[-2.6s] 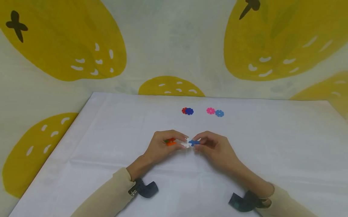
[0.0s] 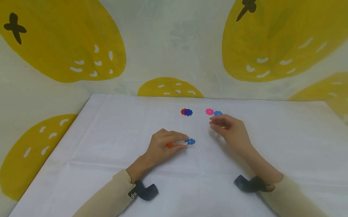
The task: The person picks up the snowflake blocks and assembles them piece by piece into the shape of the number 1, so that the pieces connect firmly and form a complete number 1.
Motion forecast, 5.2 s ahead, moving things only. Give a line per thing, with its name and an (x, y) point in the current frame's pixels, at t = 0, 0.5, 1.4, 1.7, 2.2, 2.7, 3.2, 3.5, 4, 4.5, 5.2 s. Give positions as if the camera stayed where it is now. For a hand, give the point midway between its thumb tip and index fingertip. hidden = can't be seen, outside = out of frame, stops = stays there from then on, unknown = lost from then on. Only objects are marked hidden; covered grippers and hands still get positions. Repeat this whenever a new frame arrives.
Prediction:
light blue snowflake block: (218, 113) (218, 113) (219, 113) (220, 113) (219, 113) (215, 120) (210, 131) (206, 136) (201, 140) (199, 142) (198, 144)
right hand: (215, 123) (226, 109) (223, 112) (223, 112) (223, 112) (219, 118) (213, 128) (209, 133) (207, 138) (203, 140) (202, 142)

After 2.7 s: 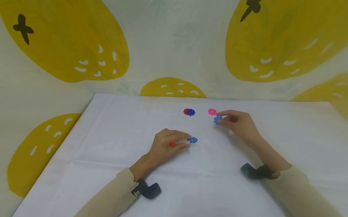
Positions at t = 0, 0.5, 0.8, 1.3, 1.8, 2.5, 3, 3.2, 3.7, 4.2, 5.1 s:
green, orange and white snowflake block chain: (173, 143) (174, 144) (173, 144) (174, 144) (173, 145) (173, 146) hidden hidden hidden hidden (158, 137)
light blue snowflake block: (218, 121) (213, 132) (209, 136) (204, 140) (202, 142) (200, 144) (200, 144) (200, 145) (199, 144) (198, 143) (195, 144)
right hand: (222, 118) (216, 128) (212, 133) (209, 138) (206, 140) (205, 142) (205, 142) (204, 143) (203, 142) (203, 141) (201, 140)

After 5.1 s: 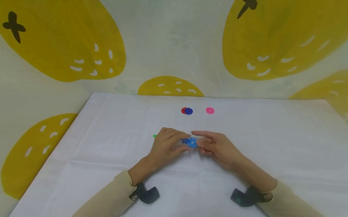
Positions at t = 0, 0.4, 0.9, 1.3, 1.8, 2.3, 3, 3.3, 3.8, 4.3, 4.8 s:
pink snowflake block: (210, 110) (210, 110) (210, 110) (210, 110) (210, 110) (210, 110) (210, 110) (211, 111) (211, 110) (211, 113) (210, 127)
right hand: (199, 139) (198, 139) (199, 141) (211, 123) (215, 107) (213, 104) (214, 108) (214, 109) (214, 109) (215, 111) (214, 125)

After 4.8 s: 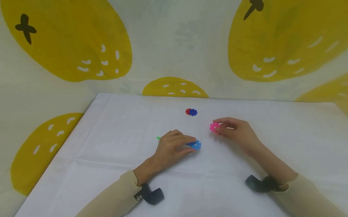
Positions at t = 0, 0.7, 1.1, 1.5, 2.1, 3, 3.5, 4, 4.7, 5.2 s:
pink snowflake block: (215, 127) (208, 141) (205, 144) (205, 144) (203, 145) (202, 146) (203, 147) (202, 144) stops
right hand: (218, 126) (212, 140) (211, 144) (210, 145) (209, 147) (207, 151) (207, 152) (207, 148) stops

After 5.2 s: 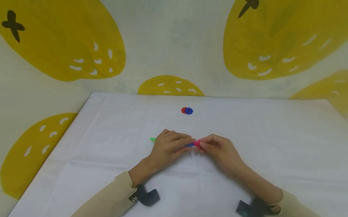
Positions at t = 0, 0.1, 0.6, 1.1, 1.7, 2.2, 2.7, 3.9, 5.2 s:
dark blue snowflake block: (189, 111) (189, 111) (189, 111) (189, 111) (189, 111) (188, 111) (189, 111) (192, 116) (203, 139)
right hand: (203, 146) (203, 146) (206, 135) (205, 111) (196, 109) (193, 110) (193, 111) (198, 114) (208, 136)

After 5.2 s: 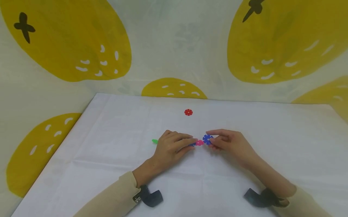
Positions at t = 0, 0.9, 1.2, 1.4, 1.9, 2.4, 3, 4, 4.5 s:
pink snowflake block: (199, 143) (199, 142) (199, 142) (199, 142) (199, 143) (199, 144) (199, 144) (194, 145) (192, 146)
dark blue snowflake block: (208, 139) (207, 143) (206, 143) (206, 143) (207, 144) (206, 145) (206, 146) (201, 146) (199, 147)
right hand: (212, 137) (211, 142) (211, 142) (211, 142) (211, 144) (210, 146) (210, 145) (207, 146) (205, 147)

